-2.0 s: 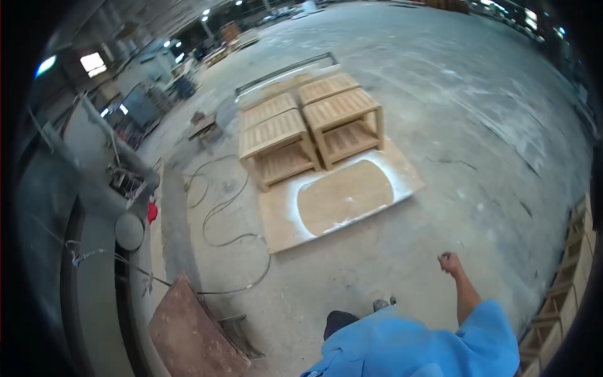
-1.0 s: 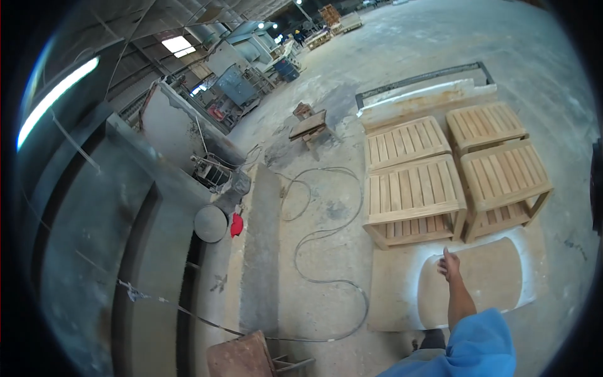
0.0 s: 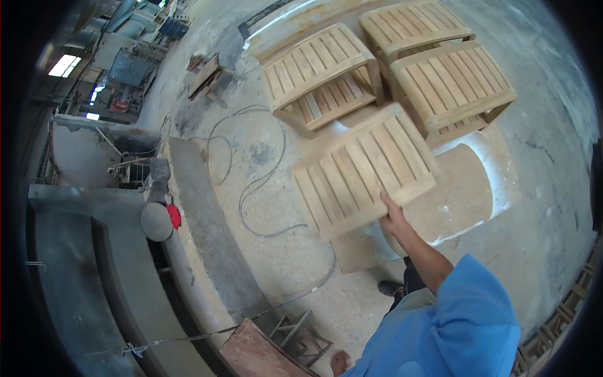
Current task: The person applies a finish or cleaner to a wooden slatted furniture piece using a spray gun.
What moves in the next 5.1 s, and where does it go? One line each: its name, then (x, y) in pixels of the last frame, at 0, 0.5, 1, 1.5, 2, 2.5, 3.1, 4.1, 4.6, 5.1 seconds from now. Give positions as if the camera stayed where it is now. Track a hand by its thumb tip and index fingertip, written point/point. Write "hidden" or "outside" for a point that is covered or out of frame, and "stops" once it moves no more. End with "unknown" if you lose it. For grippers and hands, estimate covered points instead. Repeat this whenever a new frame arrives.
wooden slatted side table: (366, 172) (397, 223) (368, 241) (264, 358) outside outside outside outside stops
metal spray gun with hose: (135, 350) (135, 350) (135, 350) (135, 350) (135, 350) (135, 350) (126, 353) outside stops
left hand: (342, 346)/(343, 348) (345, 267)/(340, 272) (310, 319)/(319, 318) outside outside outside outside outside stops
right hand: (383, 193)/(378, 190) (466, 189)/(467, 190) (404, 187)/(408, 188) (207, 346)/(214, 334) (198, 370)/(201, 362) (163, 368)/(153, 366) (132, 356)/(125, 354) outside stops

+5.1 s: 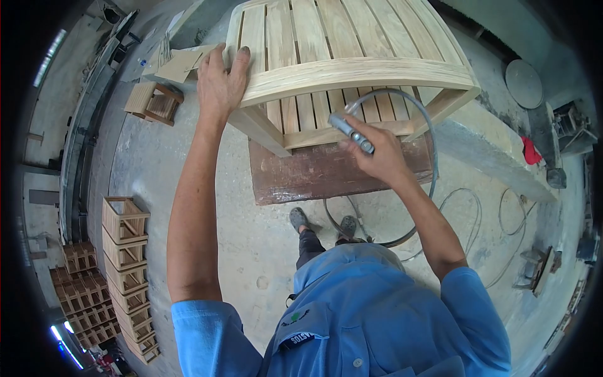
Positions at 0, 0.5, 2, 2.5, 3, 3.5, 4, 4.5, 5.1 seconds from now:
wooden slatted side table: (344, 72) (346, 73) (352, 76) (353, 76) (354, 71) (352, 69) (348, 70) (328, 64) (352, 74)
metal spray gun with hose: (351, 134) (366, 119) (389, 154) (402, 147) (408, 138) (437, 141) (429, 138) (406, 98) (431, 162)
left hand: (246, 51)/(222, 45) (244, 50)/(220, 46) (241, 49)/(219, 49) (240, 47)/(218, 47) (240, 49)/(218, 48) (241, 51)/(221, 49) (242, 53)/(221, 49) (242, 56)/(220, 49) (250, 55)/(240, 51)
right hand: (343, 146)/(346, 118) (359, 131)/(363, 104) (380, 165)/(384, 140) (393, 154)/(398, 130) (399, 148)/(405, 122) (427, 147)/(434, 124) (421, 145)/(429, 124) (399, 109)/(406, 88) (422, 169)/(428, 145)

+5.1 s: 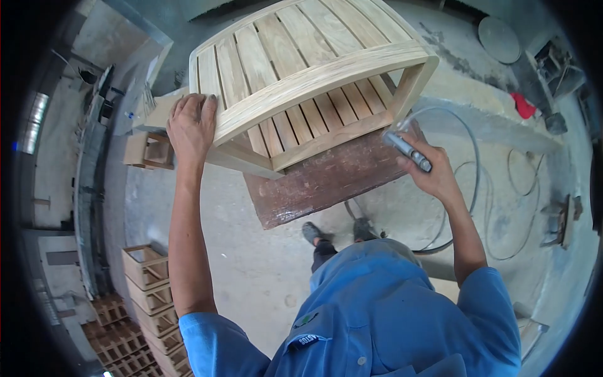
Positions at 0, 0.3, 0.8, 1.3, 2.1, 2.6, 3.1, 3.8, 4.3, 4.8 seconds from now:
wooden slatted side table: (309, 87) (330, 87) (331, 91) (323, 75) (325, 58) (313, 53) (309, 50) (288, 48) (285, 56) (278, 51)
metal spray gun with hose: (407, 151) (385, 189) (346, 193) (324, 174) (290, 125) (296, 92) (374, 142) (374, 81) (371, 139) (368, 132)
left hand: (211, 99)/(202, 96) (231, 105)/(221, 95) (297, 123)/(287, 68) (285, 31)/(278, 4) (302, 1)/outside outside outside outside outside outside
right hand: (400, 160)/(401, 134) (382, 207)/(377, 173) (344, 207)/(338, 181) (328, 192)/(325, 166) (289, 141)/(286, 102) (288, 99)/(296, 80) (360, 148)/(377, 124) (365, 95)/(379, 59) (361, 150)/(377, 121) (359, 142)/(374, 119)

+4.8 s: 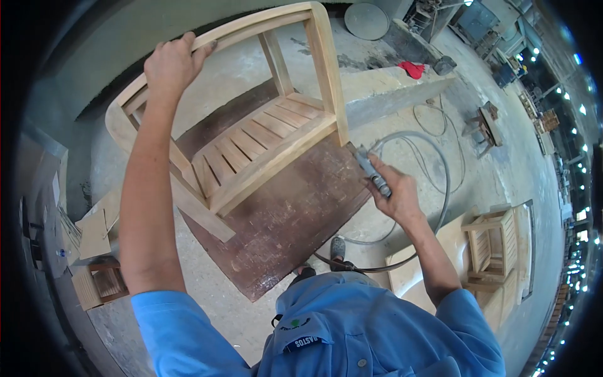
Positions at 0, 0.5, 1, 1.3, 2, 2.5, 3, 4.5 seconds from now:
wooden slatted side table: (236, 123) (237, 119) (238, 120) (246, 121) (269, 139) (273, 157) (258, 159) (251, 157)
metal spray gun with hose: (371, 172) (313, 74) (326, 105) (335, 105) (453, 229) (482, 258) (490, 281) (453, 165)
left hand: (211, 44)/(185, 47) (217, 48)/(190, 53) (226, 53)/(198, 54) (234, 64)/(209, 59) (233, 205)/(211, 176) (319, 254)/(305, 236) (283, 275)/(272, 252) (260, 312)/(260, 310)
right hand: (367, 183)/(370, 158) (305, 85)/(309, 60) (320, 113)/(325, 92) (330, 116)/(335, 92) (457, 240)/(452, 216) (483, 266)/(483, 247) (487, 290)/(492, 271) (456, 186)/(436, 131)

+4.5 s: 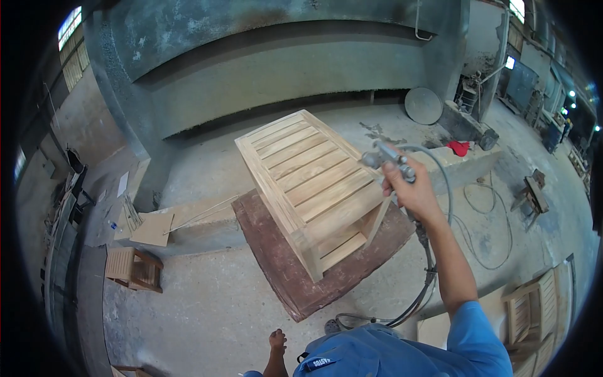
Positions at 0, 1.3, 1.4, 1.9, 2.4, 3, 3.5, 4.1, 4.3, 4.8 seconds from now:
metal spray gun with hose: (388, 160) (301, 110) (293, 112) (364, 184) (423, 270) (422, 288) (421, 265) (411, 279) (410, 273) (363, 272)
left hand: (281, 330)/(281, 331) (296, 344)/(300, 347) (302, 347)/(309, 351) (289, 350)/(292, 353) (280, 329)/(277, 329) outside (313, 367)/(302, 367) (300, 282)/(285, 274) (305, 257)/(291, 247) (310, 255)/(301, 247)
right hand: (384, 164)/(382, 148) (295, 109)/(293, 104) (287, 113)/(284, 106) (366, 196)/(353, 167) (424, 282)/(418, 261) (421, 295)/(418, 276) (423, 272)/(413, 257) (410, 284)/(407, 271) (408, 280)/(407, 263) (359, 281)/(360, 262)

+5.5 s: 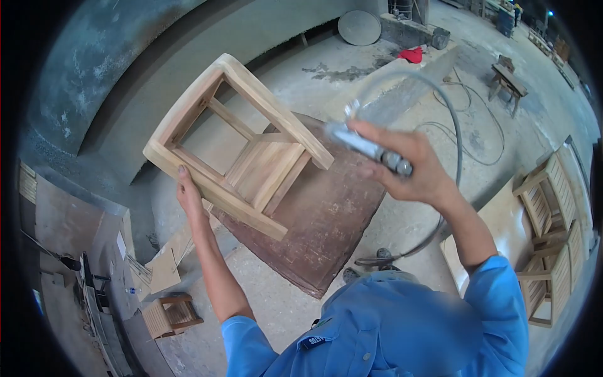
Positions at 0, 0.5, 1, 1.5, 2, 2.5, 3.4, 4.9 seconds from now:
wooden slatted side table: (237, 151) (215, 132) (210, 125) (200, 132) (196, 135) (198, 134) (201, 131) (203, 130)
metal spray gun with hose: (367, 148) (389, 177) (352, 188) (327, 166) (300, 150) (279, 173) (275, 171) (289, 153)
left hand: (181, 166)/(189, 170) (176, 138)/(172, 149) (199, 150)/(185, 161) (183, 141)/(173, 151) (174, 137)/(170, 147) (173, 135)/(168, 145) (175, 131)/(170, 141) (180, 131)/(173, 139)
right hand: (364, 176)/(357, 123) (383, 196)/(382, 160) (348, 201)/(345, 174) (323, 172)/(324, 157) (297, 154)/(298, 141) (274, 180)/(276, 162) (270, 174)/(272, 166) (283, 152)/(289, 147)

